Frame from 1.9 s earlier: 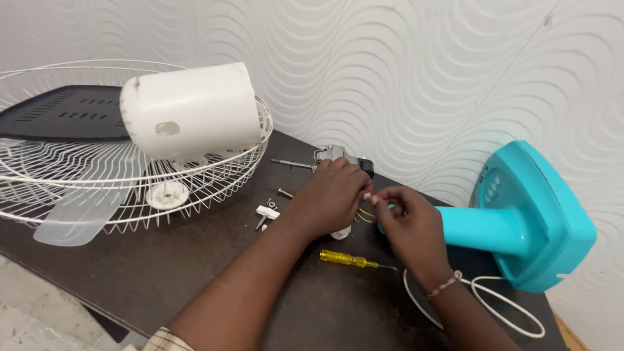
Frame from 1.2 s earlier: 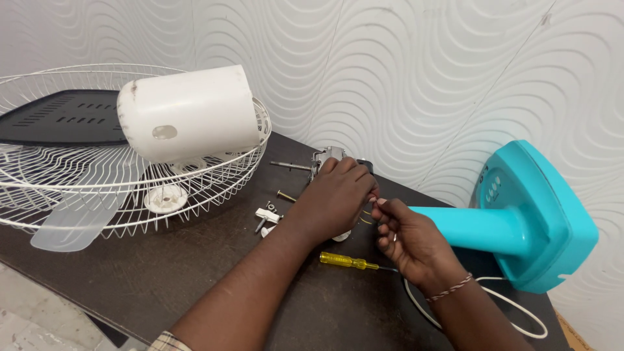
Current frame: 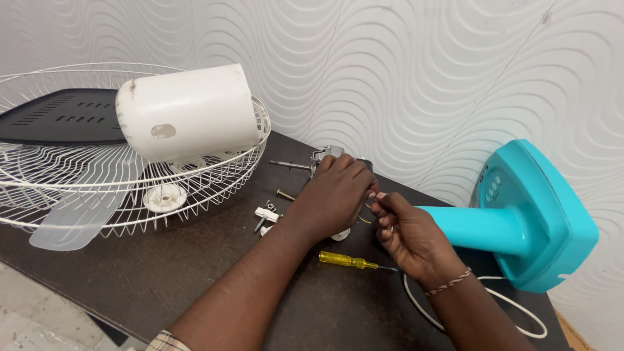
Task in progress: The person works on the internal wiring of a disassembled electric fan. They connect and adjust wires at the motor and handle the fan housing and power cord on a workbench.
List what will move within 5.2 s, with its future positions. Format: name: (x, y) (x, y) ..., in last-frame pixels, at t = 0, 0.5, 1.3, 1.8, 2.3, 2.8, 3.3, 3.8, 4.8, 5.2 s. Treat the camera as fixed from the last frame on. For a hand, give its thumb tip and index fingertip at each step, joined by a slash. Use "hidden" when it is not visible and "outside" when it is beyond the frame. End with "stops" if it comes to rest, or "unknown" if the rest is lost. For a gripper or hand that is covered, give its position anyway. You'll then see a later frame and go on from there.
metal fan motor with white bracket: (335, 163) (335, 163) (335, 163) (335, 163) (335, 163) (335, 163) (335, 163) (335, 163) (335, 163) (340, 178)
bundle of thin red and yellow wires: (369, 208) (366, 206) (367, 209) (369, 207) (367, 207) (367, 207) (368, 207) (369, 204) (378, 159) (378, 159)
left hand: (366, 194)/(370, 190) (367, 189)/(366, 185) (369, 195)/(366, 191) (369, 191)/(368, 184) (369, 194)/(370, 187) (369, 191)/(369, 188) (369, 193)/(369, 188) (371, 190)/(369, 187) (323, 166)/(325, 158) (324, 222)/(330, 149)
right hand: (383, 195)/(378, 201) (373, 200)/(384, 194) (382, 197)/(377, 202) (380, 193)/(376, 196) (384, 195)/(377, 199) (376, 194)/(368, 202) (376, 201)/(390, 195) (383, 194)/(385, 189) (408, 224)/(409, 211) (401, 246)/(398, 202)

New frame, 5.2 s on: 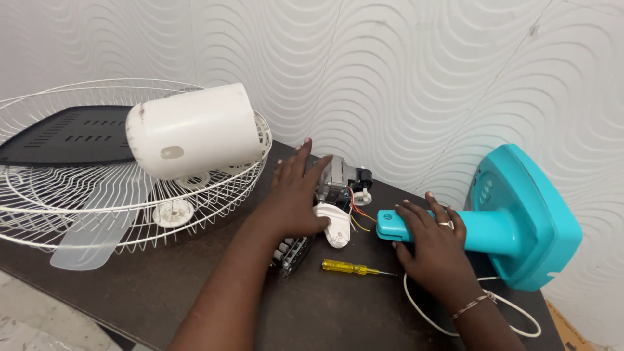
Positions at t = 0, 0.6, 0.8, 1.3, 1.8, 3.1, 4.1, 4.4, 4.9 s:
metal fan motor with white bracket: (336, 187) (352, 175) (351, 167) (349, 162) (344, 160) (340, 160) (325, 145) (323, 148) (332, 145)
long brass-coloured bolt: (287, 201) (287, 201) (287, 201) (287, 201) (287, 201) (287, 201) (287, 201) (297, 185) (316, 156)
bundle of thin red and yellow wires: (362, 213) (362, 213) (362, 213) (362, 213) (362, 213) (362, 213) (362, 213) (362, 213) (368, 194)
left hand: (324, 226)/(328, 156) (350, 212)/(333, 152) (358, 201)/(331, 149) (366, 191)/(325, 160) (368, 188)/(324, 163) (371, 188)/(319, 155) (360, 182)/(338, 157) (367, 179)/(318, 150) (354, 179)/(328, 152)
right hand: (398, 247)/(394, 205) (396, 237)/(401, 203) (400, 229)/(408, 196) (401, 220)/(412, 189) (402, 218)/(413, 186) (426, 226)/(439, 191) (293, 183)/(287, 176) (279, 197)/(281, 192) (314, 160)/(318, 145)

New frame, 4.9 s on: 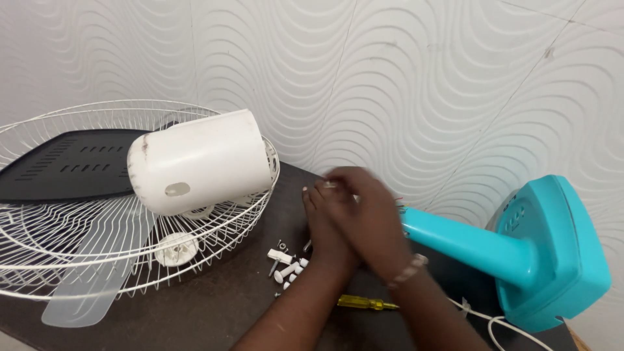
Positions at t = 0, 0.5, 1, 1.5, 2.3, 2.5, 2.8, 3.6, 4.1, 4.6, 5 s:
turquoise fan stand with base: (528, 255) (528, 255) (532, 246) (532, 243) (537, 238) (535, 233) (536, 228) (543, 231) (549, 229) (553, 232) (548, 229)
metal fan motor with white bracket: (354, 190) (358, 192) (360, 191) (361, 196) (370, 212) (362, 208) (351, 204) (350, 204) stops
bundle of thin red and yellow wires: (386, 198) (387, 198) (386, 196) (384, 196) (387, 203) (391, 206) (401, 208) (395, 211) stops
left hand: (367, 203)/(339, 175) (385, 210)/(337, 178) (384, 211)/(339, 177) (393, 215)/(340, 169) (403, 253)/(362, 181) (399, 260)/(372, 186) (400, 257)/(382, 202) (400, 245)/(386, 201) (397, 243)/(381, 200) (401, 241)/(378, 201) (396, 229)/(375, 205)
right hand: (329, 192)/(333, 174) (411, 198)/(413, 189) (407, 204)/(409, 193) (408, 198)/(408, 192) (412, 199)/(414, 191) (415, 198)/(419, 192) (428, 195)/(432, 190) (428, 206)/(416, 191) (466, 203)/(456, 191) (435, 243)/(441, 196) (436, 247)/(442, 200)

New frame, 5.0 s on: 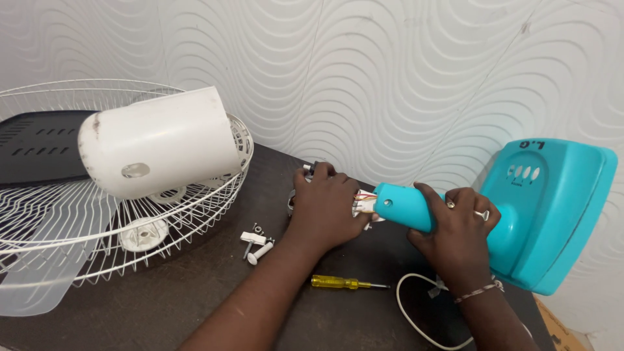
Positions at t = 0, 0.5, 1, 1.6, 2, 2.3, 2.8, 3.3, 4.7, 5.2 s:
metal fan motor with white bracket: (320, 191) (321, 193) (320, 192) (329, 203) (324, 194) (326, 194) (330, 195) (334, 199) (336, 200) (340, 207)
bundle of thin red and yellow wires: (366, 196) (366, 196) (365, 192) (356, 168) (373, 175) (376, 179) (379, 182) (373, 194) (367, 192) (385, 186)
left hand: (370, 217)/(350, 193) (363, 207)/(349, 191) (362, 201)/(350, 190) (342, 160)/(342, 178) (370, 189)/(357, 186) (366, 175)/(362, 174) (362, 223)/(367, 175) (348, 229)/(364, 203) (361, 201)/(356, 196) (363, 197)/(358, 195)
right hand: (411, 236)/(417, 187) (415, 236)/(414, 188) (411, 235)/(420, 187) (415, 234)/(423, 186) (414, 235)/(422, 189) (414, 235)/(421, 192) (415, 240)/(418, 189) (408, 237)/(407, 192) (379, 210)/(385, 181) (396, 197)/(402, 190)

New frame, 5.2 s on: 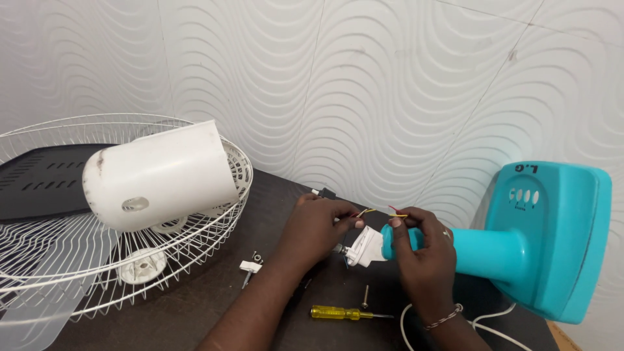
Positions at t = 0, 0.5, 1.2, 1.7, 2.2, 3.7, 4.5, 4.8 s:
bundle of thin red and yellow wires: (380, 213) (376, 212) (373, 214) (374, 213) (374, 213) (365, 215) stops
left hand: (361, 222)/(357, 219) (363, 218)/(364, 209) (362, 216)/(360, 204) (362, 214)/(359, 203) (356, 208)/(357, 198) (350, 206)/(343, 197) (352, 211)/(347, 208) (349, 212)/(341, 213)
right hand: (394, 222)/(399, 215) (382, 224)/(390, 218) (377, 228)/(386, 223) (381, 225)/(388, 220) (378, 227)/(385, 222) (357, 215)/(360, 202) stops

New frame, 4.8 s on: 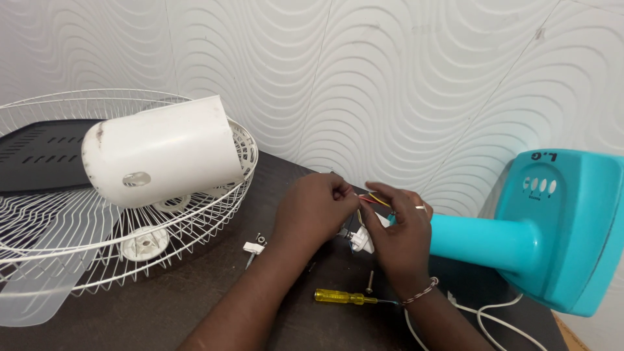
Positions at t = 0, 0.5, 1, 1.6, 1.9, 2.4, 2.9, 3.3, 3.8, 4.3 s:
metal fan motor with white bracket: (343, 228) (343, 228) (343, 228) (343, 228) (343, 228) (343, 228) (343, 228) (343, 228) (333, 209) (327, 202)
bundle of thin red and yellow wires: (371, 199) (363, 206) (362, 207) (370, 209) (372, 207) (371, 208) (368, 205) (374, 198) (395, 201) (395, 201)
left hand: (354, 198)/(344, 199) (351, 201)/(343, 203) (352, 210)/(354, 197) (355, 200)/(346, 204) (360, 205)/(352, 200) (364, 209)/(357, 205) (356, 206)/(347, 206) (361, 203)/(350, 195) (386, 257)/(391, 193) (359, 244)/(396, 180)
right hand: (361, 206)/(369, 187) (357, 211)/(360, 202) (356, 212)/(360, 201) (362, 210)/(367, 203) (361, 208)/(368, 201) (358, 209)/(366, 202) (360, 213)/(361, 198) (417, 210)/(413, 177) (415, 235)/(417, 199) (406, 253)/(420, 207)

